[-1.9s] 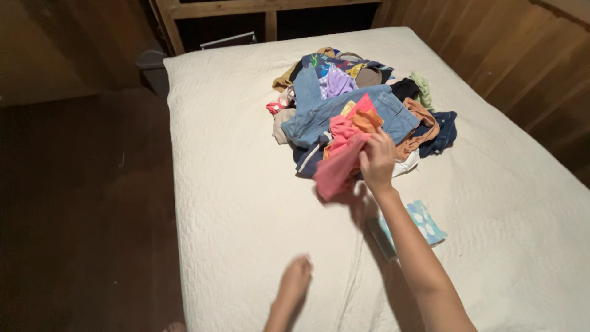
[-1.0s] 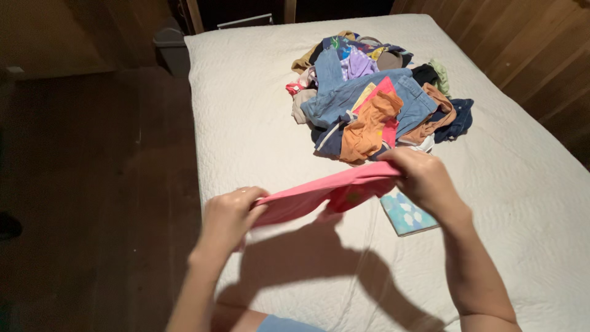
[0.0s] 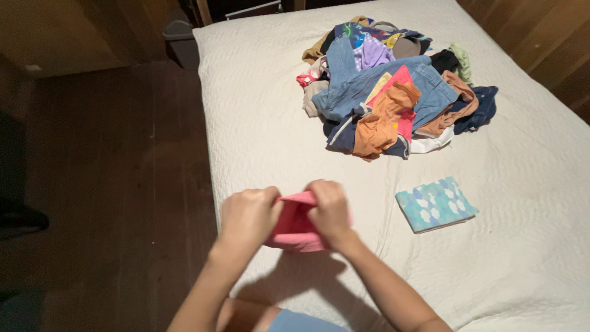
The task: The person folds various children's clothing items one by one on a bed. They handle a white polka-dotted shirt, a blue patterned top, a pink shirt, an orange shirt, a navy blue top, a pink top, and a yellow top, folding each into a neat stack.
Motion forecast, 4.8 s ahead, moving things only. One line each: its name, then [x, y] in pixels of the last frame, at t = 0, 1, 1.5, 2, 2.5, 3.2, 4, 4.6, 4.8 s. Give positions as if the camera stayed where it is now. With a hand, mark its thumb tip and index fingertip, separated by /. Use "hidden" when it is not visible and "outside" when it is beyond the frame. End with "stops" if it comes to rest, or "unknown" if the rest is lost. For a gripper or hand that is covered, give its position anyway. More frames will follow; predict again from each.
pink t-shirt: [297, 224] [268, 127] [284, 195] [299, 239] [296, 238] [295, 233] stops
left hand: [280, 198]/[275, 200] [181, 132]/[181, 127] [235, 246]/[240, 244] [246, 300]/[248, 291] [244, 198]/[239, 186] [234, 188]/[226, 188] [234, 207]/[216, 198] [255, 229]/[247, 212] [249, 234]/[237, 223]
right hand: [315, 200]/[308, 191] [360, 93]/[352, 80] [362, 220]/[356, 212] [380, 276]/[373, 274] [329, 175]/[337, 178] [331, 167]/[340, 168] [323, 200]/[332, 184] [315, 213]/[322, 192] [335, 211]/[340, 197]

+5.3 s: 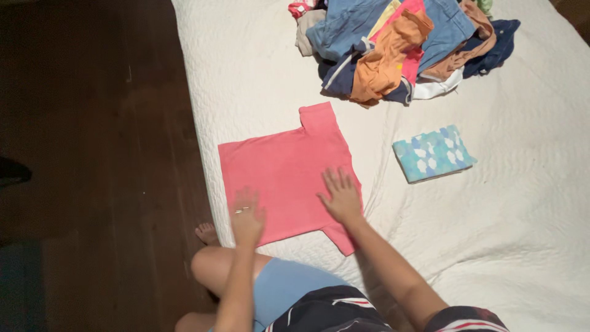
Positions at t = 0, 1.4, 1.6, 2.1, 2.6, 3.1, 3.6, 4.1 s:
pink t-shirt: [289, 183] [286, 164] [288, 167] [289, 170] [289, 171] [285, 171] stops
left hand: [264, 207]/[255, 189] [236, 190]/[223, 179] [240, 198]/[223, 182] [241, 210]/[220, 192] [239, 211]/[207, 191] [312, 192]/[311, 188] [326, 163]/[317, 145] [315, 151]/[303, 141]
right hand: [318, 195]/[323, 171] [351, 155]/[346, 158] [351, 176]/[354, 170] [353, 182]/[361, 176] [354, 178]/[366, 164] [342, 146]/[342, 144] [339, 148]/[341, 139] [340, 148]/[342, 138]

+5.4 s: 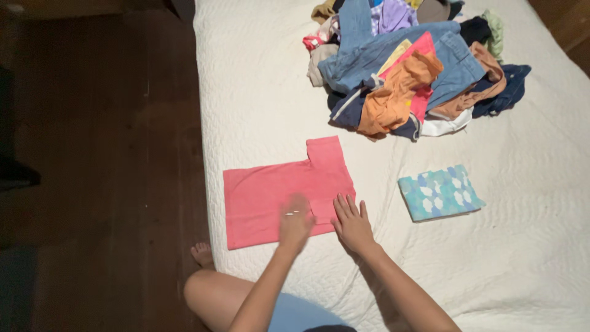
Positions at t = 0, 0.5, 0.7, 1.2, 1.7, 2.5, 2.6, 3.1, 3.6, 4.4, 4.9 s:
pink t-shirt: [286, 196] [290, 198] [292, 198] [291, 196] [293, 215] [293, 218] [293, 218] [294, 219] [290, 217] [287, 215] [294, 214]
left hand: [314, 218]/[304, 198] [230, 171]/[226, 163] [233, 173]/[228, 170] [228, 178]/[225, 173] [230, 220]/[228, 216] [221, 234]/[227, 229] [240, 225]/[239, 215] [333, 208]/[328, 188] [325, 211]/[323, 209] [313, 206]/[298, 198] [225, 214]/[219, 219]
right hand: [333, 220]/[338, 200] [340, 149]/[344, 157] [335, 149]/[340, 158] [345, 153]/[344, 157] [358, 192]/[357, 195] [353, 206]/[361, 207] [354, 198]/[361, 201] [355, 208]/[360, 204] [351, 200]/[356, 200] [344, 192]/[354, 195] [301, 214]/[302, 203]

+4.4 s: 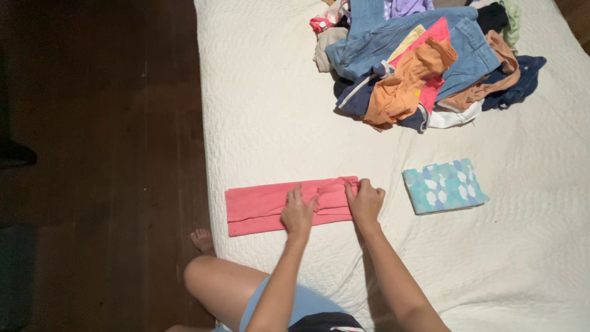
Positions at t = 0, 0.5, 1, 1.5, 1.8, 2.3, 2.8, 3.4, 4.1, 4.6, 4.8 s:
pink t-shirt: [288, 205] [294, 204] [296, 205] [278, 209] [285, 214] [300, 212] [301, 211] [299, 210] [299, 212] [316, 210] [365, 203]
left hand: [314, 197]/[299, 188] [225, 202]/[218, 208] [250, 208]/[234, 212] [222, 209]/[223, 202] [236, 205]/[234, 195] [281, 207]/[276, 193] [281, 208]/[273, 192] [295, 211]/[291, 195] [280, 225]/[259, 212] [292, 215]/[292, 209] [335, 216]/[334, 203]
right hand: [346, 183]/[357, 186] [301, 205]/[303, 194] [274, 235]/[280, 203] [255, 243]/[264, 208] [277, 207]/[259, 204] [318, 199]/[316, 194] [327, 195]/[333, 191] [297, 208]/[304, 187] [313, 207]/[330, 199] [332, 207]/[338, 195] [387, 196]/[394, 184]

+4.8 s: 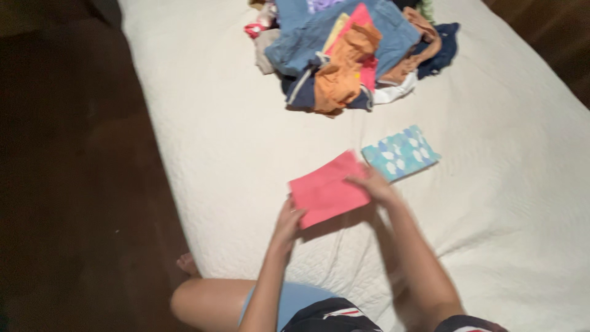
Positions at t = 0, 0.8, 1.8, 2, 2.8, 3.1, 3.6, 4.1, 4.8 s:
pink t-shirt: [329, 189] [403, 153] stops
orange printed t-shirt: [345, 71] [345, 71] [345, 71] [345, 71] [333, 137] [300, 202] [291, 179] [258, 187] [253, 193]
left hand: [305, 209]/[302, 197] [344, 231]/[347, 201] [345, 232]/[348, 202] [345, 233]/[348, 203] [293, 156]/[277, 131] [309, 159]/[307, 140] [212, 205]/[207, 203] [154, 181]/[151, 172] [185, 261]/[190, 254]
right hand: [346, 177]/[352, 165] [421, 142]/[416, 137] [387, 147]/[401, 131] [364, 140]/[371, 127] [334, 116]/[334, 103] [326, 137]/[322, 132] [362, 174]/[366, 162] [332, 151]/[333, 140] [337, 206]/[328, 202]

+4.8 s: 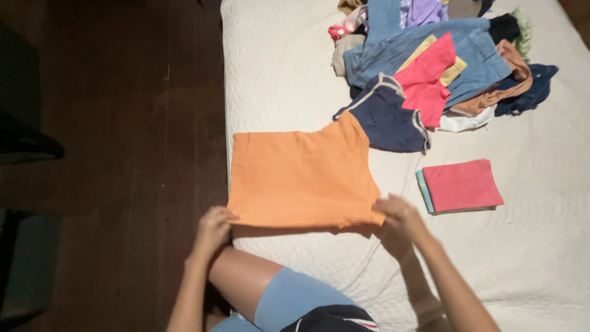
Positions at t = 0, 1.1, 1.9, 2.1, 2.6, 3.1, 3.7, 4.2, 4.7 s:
orange printed t-shirt: [304, 178] [303, 184] [302, 188] [307, 191] [310, 203] [306, 205] [304, 204] [306, 203] [321, 204]
left hand: [230, 222]/[235, 216] [239, 198]/[230, 193] [233, 159]/[234, 146] [241, 164]/[244, 155] [237, 209]/[236, 207] [235, 222]/[237, 219] [246, 210]/[230, 205] [237, 213]/[241, 205] [277, 208]/[275, 191]
right hand: [383, 213]/[375, 206] [367, 188]/[378, 189] [351, 147]/[359, 149] [355, 147]/[357, 151] [373, 187]/[376, 183] [373, 204]/[376, 199] [345, 201]/[358, 179] [292, 210]/[296, 186] [322, 194]/[302, 193]

